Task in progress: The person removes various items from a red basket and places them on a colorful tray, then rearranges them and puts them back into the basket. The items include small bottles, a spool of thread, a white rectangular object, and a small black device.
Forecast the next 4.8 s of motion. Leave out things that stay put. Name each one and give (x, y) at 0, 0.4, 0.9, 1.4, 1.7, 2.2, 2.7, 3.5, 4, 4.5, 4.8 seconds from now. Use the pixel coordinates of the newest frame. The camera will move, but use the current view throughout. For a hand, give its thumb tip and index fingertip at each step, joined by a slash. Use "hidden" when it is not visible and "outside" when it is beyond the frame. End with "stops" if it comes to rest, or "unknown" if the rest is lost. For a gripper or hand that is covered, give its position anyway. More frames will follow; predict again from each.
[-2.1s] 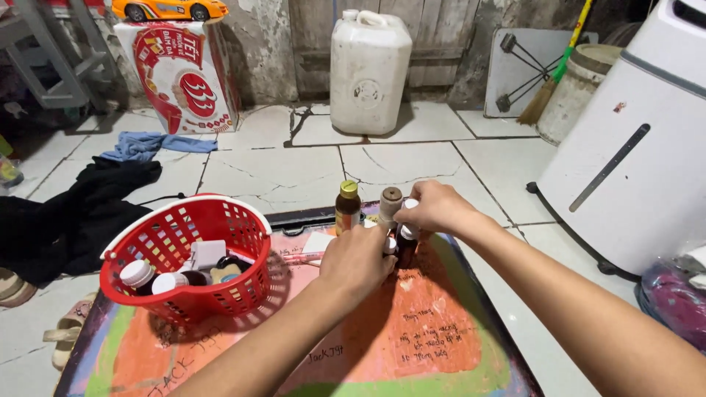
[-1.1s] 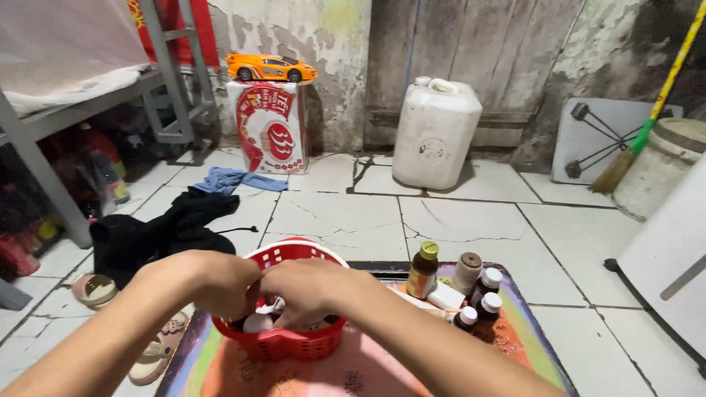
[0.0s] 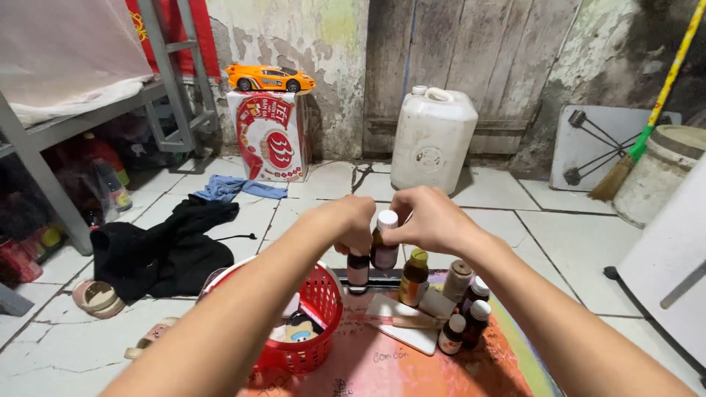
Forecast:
white-capped bottle with pale label: (357, 270) (360, 287) (360, 290) (355, 294) (352, 297) (355, 291) (357, 285) stops
large dark white-capped bottle: (385, 240) (384, 272) (387, 277) (386, 277) (383, 277) (386, 272) stops
small white spray bottle: hidden hidden hidden hidden hidden hidden hidden (382, 346) (378, 338) (374, 331) (374, 331)
left hand: (358, 251)/(357, 245) (369, 273)/(365, 263) (368, 275)/(363, 267) (365, 282)/(359, 271) (365, 276)/(352, 263) (270, 329)/(272, 315) (253, 338)/(260, 319) (381, 354)/(395, 320) (377, 340)/(382, 326) (375, 316)/(375, 297) (261, 315)/(258, 300)
right hand: (378, 241)/(394, 225) (388, 270)/(383, 257) (392, 271)/(389, 257) (393, 273)/(385, 257) (392, 273)/(383, 248) (276, 305)/(267, 277) (281, 318)/(268, 275) (402, 321)/(402, 296) (397, 329)/(399, 310) (418, 315)/(409, 297) (393, 260)/(354, 245)

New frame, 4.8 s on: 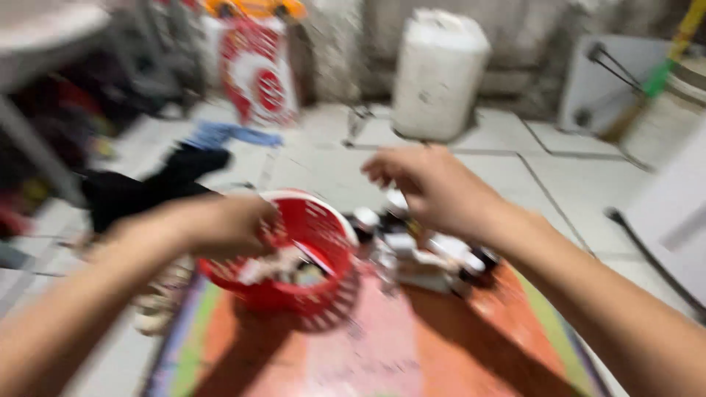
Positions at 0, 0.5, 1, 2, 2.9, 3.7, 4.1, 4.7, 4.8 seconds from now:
black thread spool with green ends: hidden hidden hidden (340, 156) (423, 246) (439, 293) (447, 315) stops
beige star-shaped toy: (309, 273) hidden hidden hidden hidden hidden (414, 306) stops
small black key fob: hidden hidden hidden (352, 147) (443, 238) (431, 260) stops
thin pink pen: (313, 257) hidden hidden hidden (419, 210) (410, 238) (411, 238) (429, 244) (429, 244)
left hand: (267, 257)/(262, 242) (280, 280)/(287, 270) (265, 277)/(270, 291) (338, 192)/(335, 167) (445, 254)/(437, 237) (413, 327)/(428, 298) (435, 329)/(438, 301) (399, 281)/(388, 248) (292, 218)/(287, 195)
right hand: (409, 196)/(367, 180) (299, 279)/(291, 270) (299, 294)/(288, 276) (340, 184)/(336, 154) (444, 266)/(424, 228) (436, 277)/(422, 251) (437, 279)/(424, 249) (472, 219)/(468, 191) (524, 183)/(525, 162)

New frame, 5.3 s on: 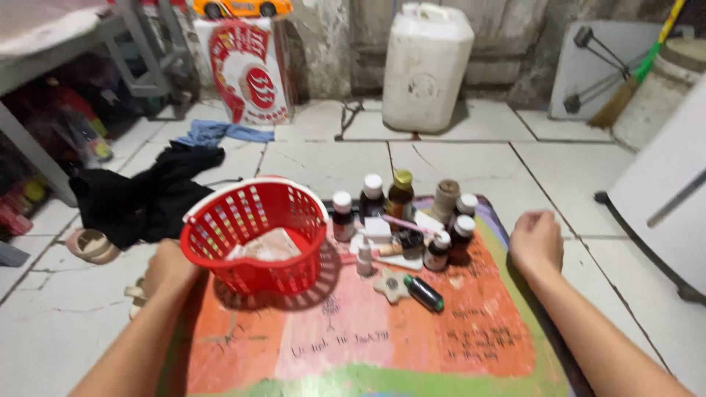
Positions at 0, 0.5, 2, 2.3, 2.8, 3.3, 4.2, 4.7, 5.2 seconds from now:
white-capped bottle with pale label: (343, 217) (343, 217) (343, 217) (343, 217) (343, 217) (343, 217) (343, 217) (347, 208) (258, 175)
large dark white-capped bottle: (372, 198) (372, 198) (372, 198) (372, 198) (372, 198) (372, 198) (372, 198) (371, 202) (319, 143)
brown bottle with yellow cap: (399, 196) (399, 196) (399, 196) (399, 196) (399, 196) (399, 196) (399, 196) (400, 210) (351, 163)
small white spray bottle: (364, 258) (364, 258) (364, 258) (364, 258) (337, 226) (300, 184) hidden hidden (255, 247)
black thread spool with green ends: (424, 293) (424, 293) (424, 293) (424, 293) (407, 277) (392, 229) (318, 250) (279, 261) (279, 261)
beige star-shaped toy: (392, 286) (392, 286) (392, 286) (392, 286) (378, 256) (359, 217) hidden hidden hidden
left hand: (201, 241)/(193, 255) (204, 241)/(189, 254) (199, 236)/(183, 244) (128, 174)/(121, 168) (360, 263)/(356, 233) (301, 197)/(314, 192) (339, 210)/(345, 180) (348, 199)/(349, 188) (266, 163)/(223, 166)
right hand: (523, 216)/(529, 219) (496, 219)/(499, 234) (499, 220)/(501, 238) (543, 190)/(540, 201) (385, 305)/(382, 268) (362, 231)/(349, 218) (382, 196)/(358, 169) (375, 209)/(358, 186) (333, 154)/(320, 129)

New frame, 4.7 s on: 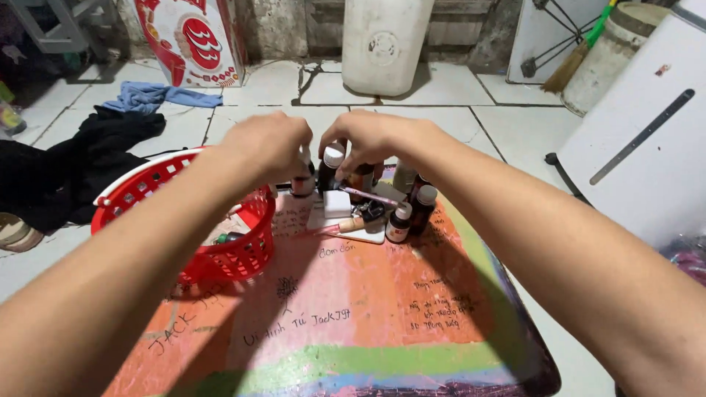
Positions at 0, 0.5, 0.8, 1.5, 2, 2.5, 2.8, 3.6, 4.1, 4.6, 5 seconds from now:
white-capped bottle with pale label: (302, 176) (182, 137) (159, 215) (151, 230) (145, 239) stops
large dark white-capped bottle: (330, 169) (259, 98) (189, 173) (209, 186) (220, 193) stops
brown bottle with yellow cap: (362, 176) (293, 121) (230, 199) (243, 204) stops
beige thread spool: (405, 176) (405, 176) (405, 176) (405, 176) (407, 163) (406, 163) (407, 160) (412, 158) (436, 104) (191, 199) (184, 220)
dark white-capped bottle: (423, 174) (423, 174) (423, 174) (423, 174) hidden hidden hidden hidden (449, 136) (228, 233) (151, 218)
dark white-capped bottle: (421, 210) (421, 210) (421, 210) (421, 210) (430, 203) (431, 203) (430, 200) (432, 202) (377, 99) (163, 172) (188, 181)
small white-capped bottle: (398, 223) (398, 223) (398, 223) (398, 223) (404, 229) (409, 234) (407, 235) (412, 236) (344, 159) (133, 214) (208, 236)
left hand: (303, 166)/(303, 153) (194, 122)/(135, 126) (172, 215)/(159, 206) (321, 166)/(313, 137) (437, 228)/(411, 183) (437, 212)/(423, 199) (438, 209)/(424, 192) (435, 213)/(428, 200) (387, 106)/(375, 104) (156, 180)/(151, 171) (129, 172)/(136, 161)
right hand: (335, 176)/(315, 151) (277, 110)/(259, 79) (201, 186)/(205, 159) (366, 104)/(370, 89) (431, 198)/(395, 147) (417, 182)/(399, 151) (417, 181)/(400, 153) (398, 180)/(406, 163) (429, 107)/(434, 102) (147, 217)/(153, 187) (278, 131)/(286, 114)

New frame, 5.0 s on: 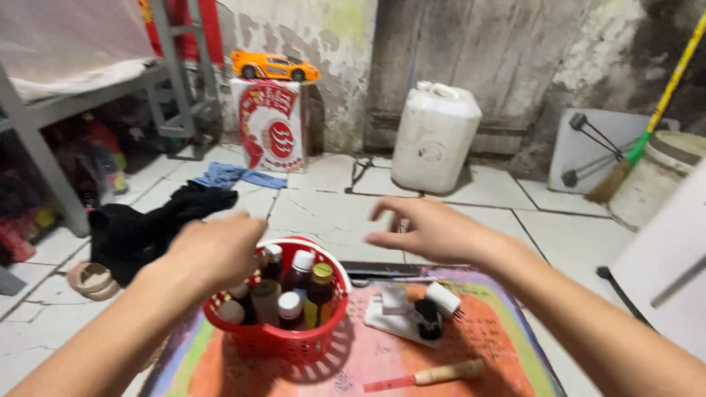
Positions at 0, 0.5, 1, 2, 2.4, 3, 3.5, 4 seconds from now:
white charger plug: (442, 299) (451, 311) (457, 320) (349, 281) (298, 263) (292, 296) (298, 294) (298, 294)
wooden-handled tool with pink blade: (428, 376) (467, 389) (448, 381) (301, 223) (280, 248) (268, 264) (256, 268) (282, 266)
small black key fob: (427, 316) (443, 329) (459, 359) (375, 255) hidden hidden hidden hidden
left hand: (247, 255)/(250, 245) (421, 395)/(428, 378) outside/(413, 372) (292, 255)/(283, 240) (265, 271)/(255, 273) (281, 238)/(259, 206) (262, 240)/(250, 217) (246, 239)/(233, 229)
right hand: (369, 239)/(372, 223) (419, 328)/(430, 305) (432, 329)/(450, 316) (340, 256)/(355, 251) (286, 290)/(280, 282) (296, 316)/(284, 282) (404, 234)/(407, 226) (407, 337)/(386, 301)

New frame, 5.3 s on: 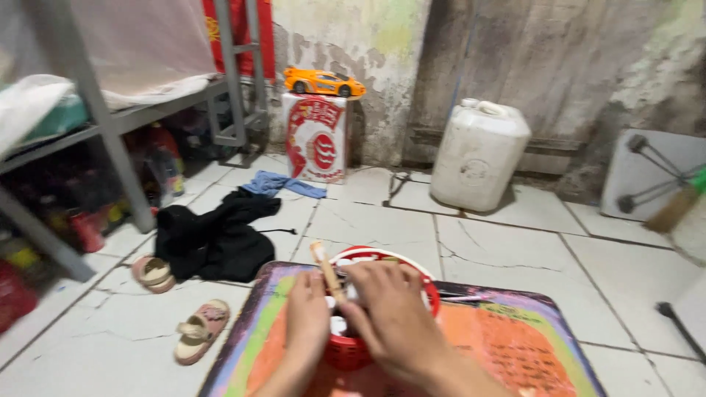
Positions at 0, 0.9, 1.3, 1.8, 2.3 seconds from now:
red plastic basket: (370, 309) (386, 311) (394, 307) (393, 309) (388, 303)
thin pink pen: (463, 298) (472, 282) (448, 231) (413, 262) (425, 274)
left hand: (314, 273)/(326, 287) (335, 260)/(336, 272) (337, 253)/(348, 273) stops
right hand: (341, 304)/(339, 274) (498, 296)/(501, 298) (434, 259)/(439, 252) (419, 278)/(427, 282) (426, 292)/(431, 299)

